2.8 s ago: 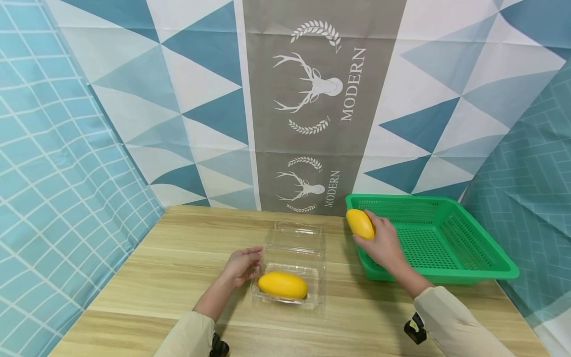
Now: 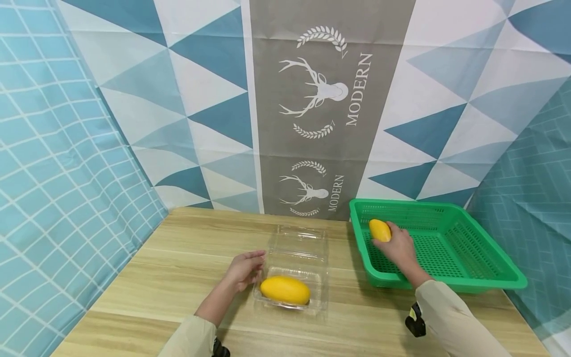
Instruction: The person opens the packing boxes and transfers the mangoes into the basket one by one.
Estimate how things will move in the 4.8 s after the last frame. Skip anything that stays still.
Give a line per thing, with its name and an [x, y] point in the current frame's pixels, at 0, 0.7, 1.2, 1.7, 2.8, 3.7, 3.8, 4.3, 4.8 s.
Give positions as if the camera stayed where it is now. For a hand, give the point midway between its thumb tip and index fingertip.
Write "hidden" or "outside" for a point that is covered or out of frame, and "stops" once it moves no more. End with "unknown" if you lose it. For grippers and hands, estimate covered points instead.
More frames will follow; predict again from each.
yellow mango: [381, 232] [382, 232] [380, 233] [379, 235] [378, 238] [377, 243] stops
right hand: [379, 233] [380, 233] [378, 235] [378, 236] [377, 240] [375, 244] stops

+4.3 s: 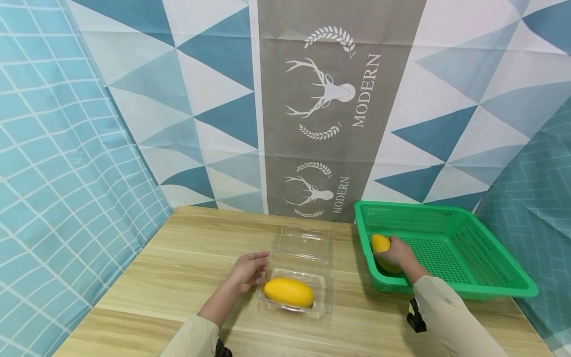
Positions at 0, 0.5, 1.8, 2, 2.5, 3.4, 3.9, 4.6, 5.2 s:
yellow mango: [382, 247] [384, 249] [388, 262] stops
right hand: [381, 248] [380, 248] [388, 241] [389, 238] [388, 235] [371, 225] [365, 224] [356, 227] [349, 230]

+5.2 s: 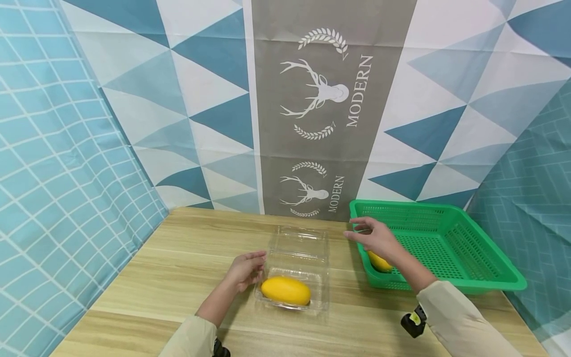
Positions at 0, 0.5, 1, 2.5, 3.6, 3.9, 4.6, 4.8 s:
right hand: [343, 228] [338, 229] [333, 233] [315, 246] [302, 255] [298, 257] [293, 262] [291, 263]

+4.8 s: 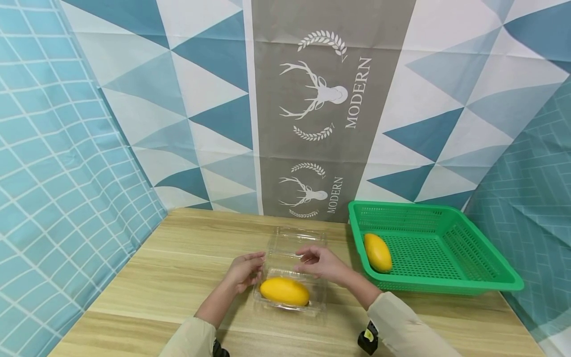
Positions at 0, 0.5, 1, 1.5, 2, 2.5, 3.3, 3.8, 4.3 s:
right hand: [290, 264] [286, 267] [282, 271] [279, 273] [278, 275] [276, 279] [275, 284] [272, 287] [270, 290]

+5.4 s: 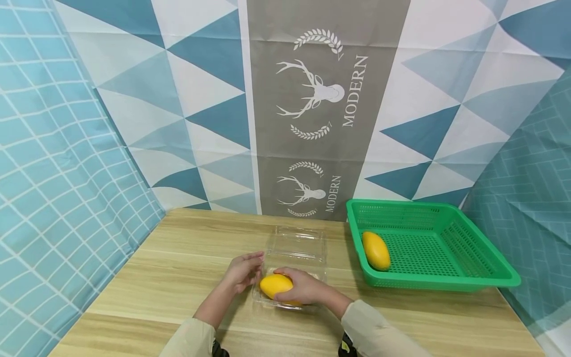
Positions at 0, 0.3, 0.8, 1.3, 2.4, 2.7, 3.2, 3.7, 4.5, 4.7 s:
yellow mango: [282, 288] [282, 287] [283, 284] [286, 277] [299, 262] [303, 259] [307, 254] [313, 250] [323, 243] [325, 242]
right hand: [268, 288] [269, 287] [270, 284] [274, 277] [288, 262] [291, 258] [296, 252] [303, 248] [311, 242] [314, 240]

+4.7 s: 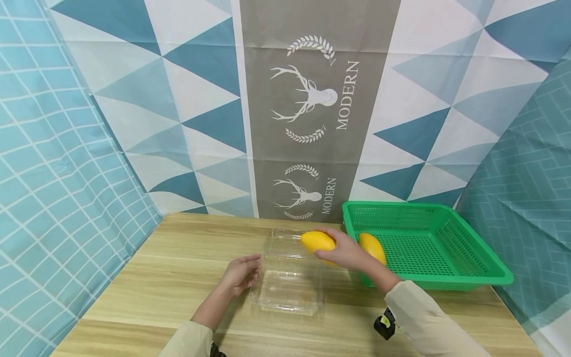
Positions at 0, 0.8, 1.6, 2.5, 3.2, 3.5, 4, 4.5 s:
yellow mango: [321, 244] [332, 236] [342, 234] [353, 231] [361, 230] [363, 229] [371, 228] [378, 230]
right hand: [310, 242] [321, 234] [333, 231] [344, 228] [353, 227] [356, 226] [364, 226] [372, 228]

